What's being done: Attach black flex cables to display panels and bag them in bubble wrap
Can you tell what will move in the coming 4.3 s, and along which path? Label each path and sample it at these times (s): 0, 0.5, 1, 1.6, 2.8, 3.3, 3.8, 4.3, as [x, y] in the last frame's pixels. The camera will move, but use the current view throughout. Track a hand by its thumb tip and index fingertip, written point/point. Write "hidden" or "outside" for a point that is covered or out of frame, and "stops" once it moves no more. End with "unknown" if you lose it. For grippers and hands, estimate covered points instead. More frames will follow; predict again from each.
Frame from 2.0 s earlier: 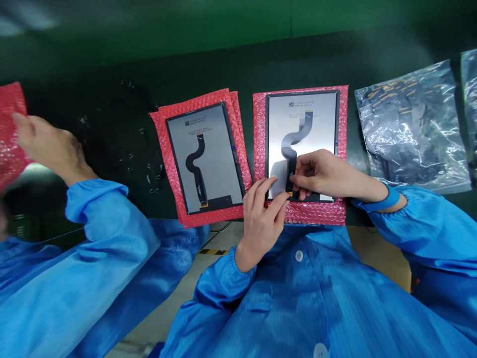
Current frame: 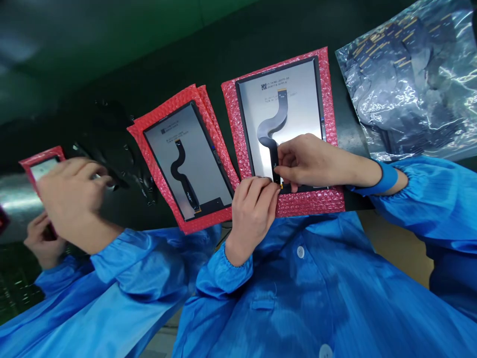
black flex cable: [265, 134] [265, 135] [264, 138] [262, 141] [263, 143] [259, 142] [260, 145] [260, 138]
left hand: [275, 193]/[280, 188] [272, 199]/[283, 192] [272, 199]/[283, 193] [273, 200]/[282, 193] [272, 208]/[278, 190] [271, 207]/[279, 191] [269, 206]/[277, 186] [271, 202]/[278, 183]
right hand: [278, 175]/[281, 177] [278, 176]/[285, 178] [280, 177]/[285, 180] [279, 177]/[289, 187] [275, 180]/[287, 187] [276, 185]/[284, 190] [271, 183]/[291, 193] [266, 163]/[271, 172]

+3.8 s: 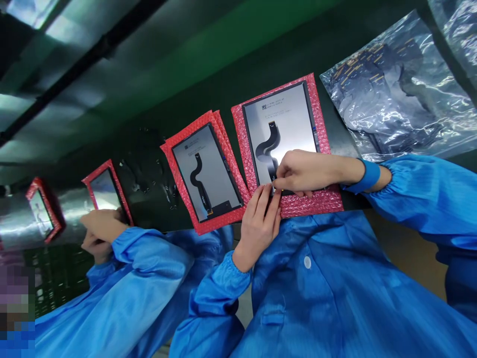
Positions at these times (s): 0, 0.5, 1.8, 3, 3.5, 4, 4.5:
display panel with flex cable: [281, 138] [281, 138] [278, 149] [207, 172] [208, 177] [189, 173] hidden
black flex cable: [262, 152] [262, 146] [261, 147] [190, 174] [189, 178] [173, 172] hidden
red bubble wrap bag: [283, 148] [283, 148] [282, 161] [215, 182] [217, 190] [189, 178] [189, 178]
left hand: [276, 210]/[281, 190] [276, 206]/[282, 187] [251, 157]/[234, 143] [201, 187]/[186, 179] [197, 189]/[184, 181] [265, 192]/[265, 176] [300, 185]/[305, 172]
right hand: [275, 186]/[293, 196] [269, 169]/[275, 177] [291, 138]/[281, 121] [293, 139]/[286, 126] [277, 157]/[272, 152] [398, 169]/[377, 164] outside

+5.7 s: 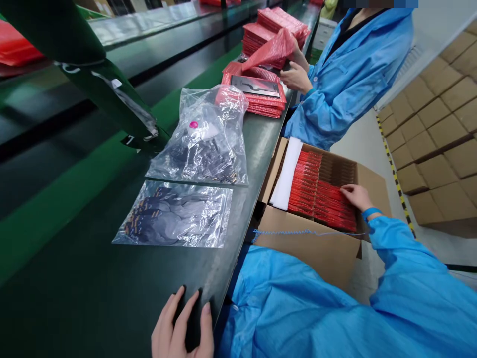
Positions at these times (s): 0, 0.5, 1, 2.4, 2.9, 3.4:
bunch of red bubble-wrapped panels: hidden hidden hidden [336, 185] [372, 167] [318, 196]
right hand: [340, 190]/[337, 192] [332, 193]/[333, 189] [332, 192]/[331, 191] [343, 173]/[337, 175] [390, 140]/[386, 154] [394, 165]/[345, 158]

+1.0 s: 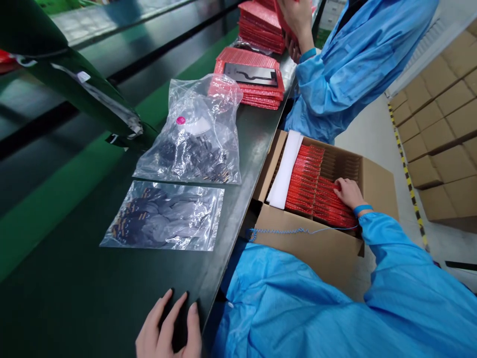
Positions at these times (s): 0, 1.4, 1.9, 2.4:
bunch of red bubble-wrapped panels: hidden [339, 181] [377, 165] [307, 206]
left hand: [193, 307]/[186, 296] [191, 303]/[186, 293] [234, 295]/[233, 276] [288, 251]/[230, 215]
right hand: [334, 188]/[333, 186] [346, 169]/[340, 170] [399, 135]/[394, 150] [397, 185]/[339, 162]

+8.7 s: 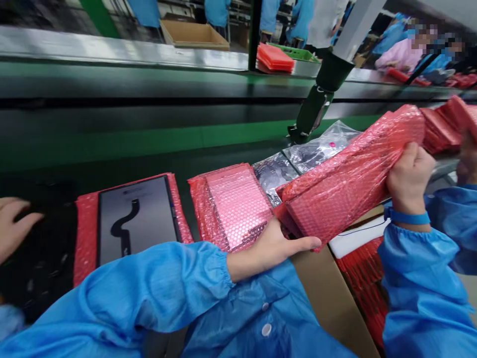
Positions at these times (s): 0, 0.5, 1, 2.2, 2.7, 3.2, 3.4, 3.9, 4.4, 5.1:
bunch of red bubble-wrapped panels: [350, 179] [300, 178] [247, 228] [242, 222] [233, 204] [234, 202] [232, 198] stops
left hand: [314, 230]/[310, 210] [250, 149]/[249, 154] [256, 171]/[242, 169] [213, 201]/[201, 187] [212, 180]/[203, 167] [212, 182]/[199, 167] [210, 199]/[199, 183] [231, 235]/[235, 231] [231, 218]/[238, 222] [222, 218]/[228, 199]

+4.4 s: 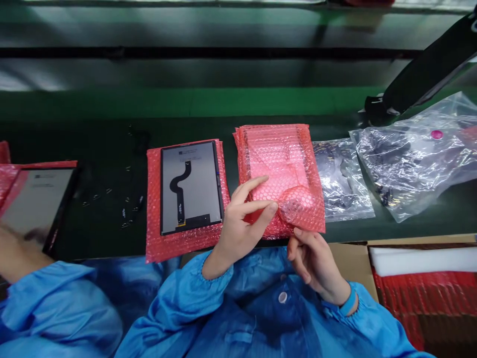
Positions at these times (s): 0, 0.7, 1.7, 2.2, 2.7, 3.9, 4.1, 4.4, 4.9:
silver display panel: [277, 179] [283, 187] [278, 197] [299, 193] [321, 189] [280, 175] stops
left hand: [275, 203]/[280, 207] [265, 199]/[272, 177] [283, 156]/[276, 136] [281, 158]/[276, 134] [243, 129]/[247, 127] [248, 189]/[234, 171] [248, 198]/[233, 176] [246, 198]/[234, 179] [243, 193]/[231, 175]
right hand: [294, 227]/[290, 260] [287, 220]/[283, 249] [283, 230]/[277, 257] unknown

